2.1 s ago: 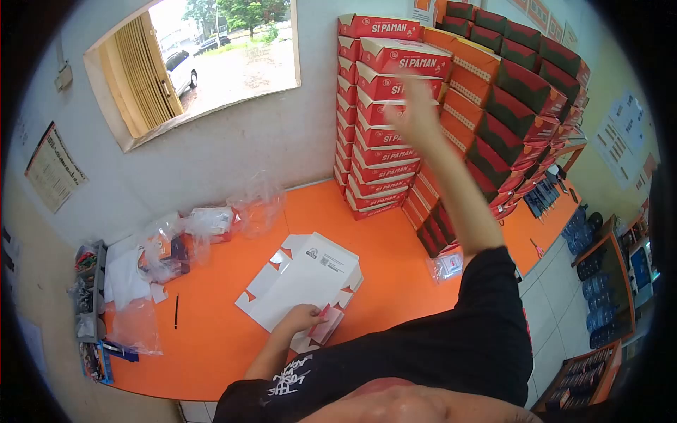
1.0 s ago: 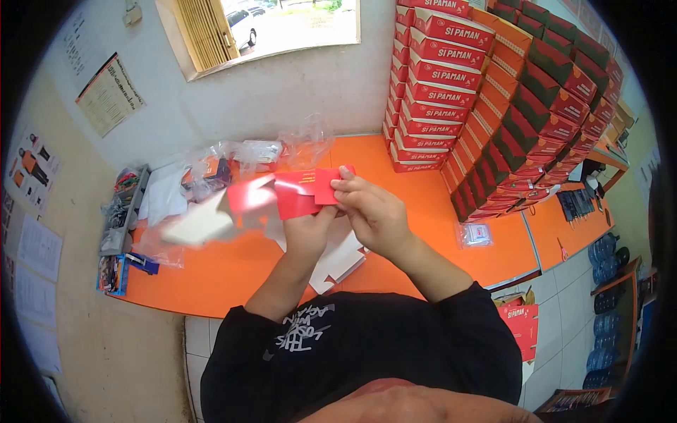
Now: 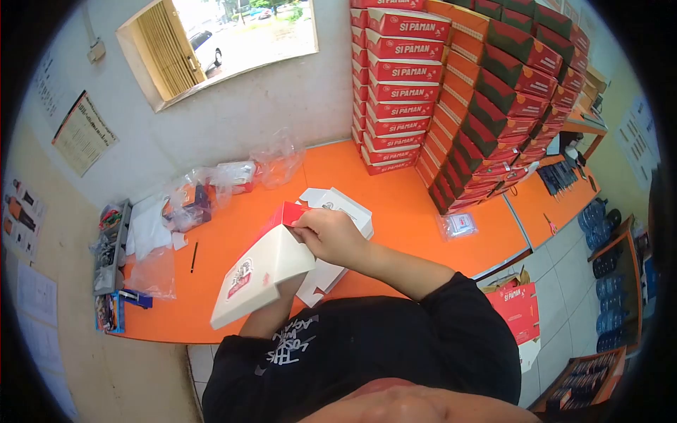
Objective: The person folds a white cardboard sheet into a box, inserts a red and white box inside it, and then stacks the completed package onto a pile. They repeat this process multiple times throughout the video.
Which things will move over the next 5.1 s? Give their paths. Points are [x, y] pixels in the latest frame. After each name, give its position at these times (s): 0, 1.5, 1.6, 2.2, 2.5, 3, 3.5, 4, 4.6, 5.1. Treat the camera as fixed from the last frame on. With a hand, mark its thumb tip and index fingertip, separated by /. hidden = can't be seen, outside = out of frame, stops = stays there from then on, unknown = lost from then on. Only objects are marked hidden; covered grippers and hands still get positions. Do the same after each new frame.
red and cream cardboard box: [264, 264] [286, 214] [287, 208] [279, 238] [273, 234] [301, 252] [298, 244] [296, 241] [308, 246] [315, 243]
left hand: [299, 229]/[293, 203] [304, 209]/[301, 188] [308, 210]/[305, 190] [325, 226]/[322, 219] [307, 242]/[302, 237] [317, 290]/[319, 273] [293, 268]/[282, 233] [282, 260]/[291, 240] [305, 251]/[284, 219] [315, 268]/[300, 215]
right hand: [302, 231]/[300, 224] [317, 217]/[315, 206] [317, 218]/[314, 204] [312, 220]/[315, 214] [315, 238]/[308, 230] [330, 264]/[317, 247] [323, 257]/[306, 240] [325, 252]/[309, 242] [312, 233]/[310, 226] [342, 236]/[323, 231]

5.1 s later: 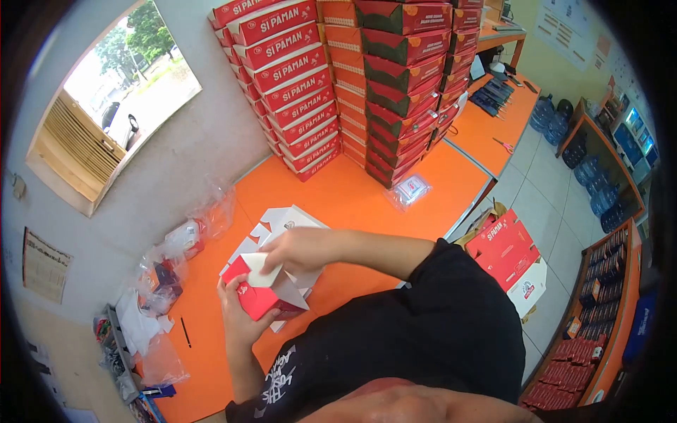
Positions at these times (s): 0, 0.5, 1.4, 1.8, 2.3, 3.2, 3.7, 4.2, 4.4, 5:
red and cream cardboard box: [264, 288] [245, 289] [211, 260] [226, 257] [202, 11] [252, 1] stops
red and cream cardboard box: [286, 227] [286, 227] [286, 227] [286, 227] [286, 227] [281, 270] [222, 325] [213, 281] [213, 297] [231, 285]
left hand: [278, 309]/[239, 268] [215, 325]/[201, 276] [209, 294]/[231, 256] [265, 276]/[234, 256] [308, 286]/[295, 274] [257, 278]/[262, 273] [227, 288]/[209, 271] [244, 267]/[226, 250] [261, 263]/[242, 245] [247, 295]/[235, 256]
right hand: [285, 271]/[265, 275] [270, 319]/[224, 298] [260, 287]/[230, 270] [253, 271]/[234, 236] [240, 14]/outside [237, 211]/[218, 205] [234, 282]/[222, 275] [244, 275]/[223, 259] [239, 286]/[220, 276] [256, 248]/[234, 243]

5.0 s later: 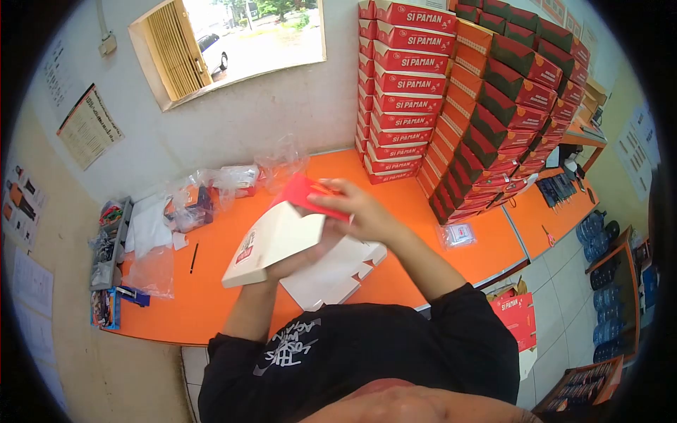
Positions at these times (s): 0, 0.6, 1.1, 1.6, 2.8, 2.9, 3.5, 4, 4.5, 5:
red and cream cardboard box: [280, 233] [281, 183] [277, 215] [277, 233] [313, 265] [313, 267] [314, 265] [317, 243] [312, 245] [294, 234]
left hand: [313, 240]/[315, 205] [268, 218]/[282, 188] [303, 211]/[296, 188] [321, 224]/[321, 219] [312, 292]/[306, 261] [310, 291]/[307, 262] [301, 282]/[293, 258] [325, 271]/[304, 227] [309, 267]/[296, 217] [274, 251]/[269, 201]
right hand: [335, 207]/[321, 193] [327, 250]/[315, 243] [316, 219]/[316, 209] [316, 223]/[312, 214] [337, 281]/[318, 260] [338, 280]/[320, 261] [335, 259]/[331, 245] [326, 245]/[313, 225] [327, 243]/[311, 227] [321, 281]/[299, 234]

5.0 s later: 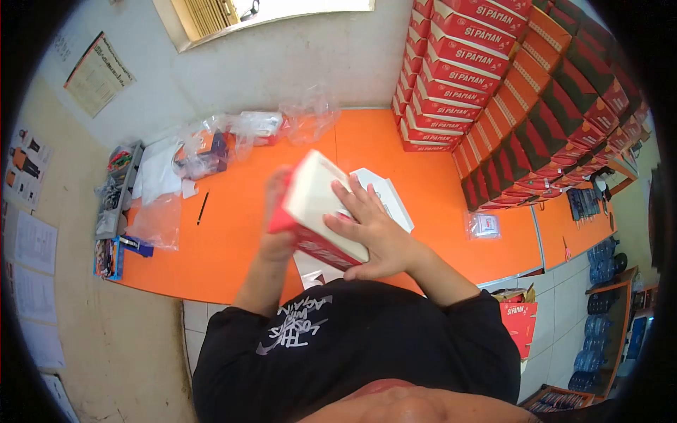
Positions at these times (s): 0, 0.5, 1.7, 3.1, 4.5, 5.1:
red and cream cardboard box: [319, 211] [307, 177] [428, 173] [437, 164] stops
red and cream cardboard box: [381, 201] [381, 201] [381, 201] [268, 231] [311, 180] [299, 240]
left hand: [294, 232]/[292, 166] [290, 185]/[335, 178] [356, 273]/[351, 236] [346, 216]/[332, 188] [338, 223]/[345, 194] [321, 212]/[319, 194]
right hand: [343, 270]/[325, 212] [346, 219]/[336, 204] [431, 188]/[431, 168] [359, 222]/[358, 214] [375, 201]/[365, 172] [352, 219]/[347, 212]

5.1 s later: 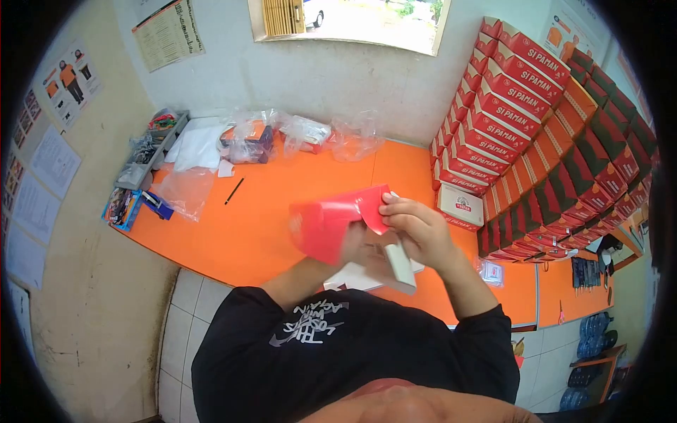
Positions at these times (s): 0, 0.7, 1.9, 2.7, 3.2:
red and cream cardboard box: [344, 227] [345, 215] [355, 256] [360, 248] [371, 234]
left hand: [365, 211]/[367, 196] [379, 226]/[382, 218] [334, 275]/[348, 250] [343, 253]/[343, 226] [371, 261]/[370, 208]
right hand: [393, 220]/[393, 212] [379, 214]/[380, 205] [374, 260]/[372, 234] [387, 249]/[398, 236] [388, 239]/[381, 215]

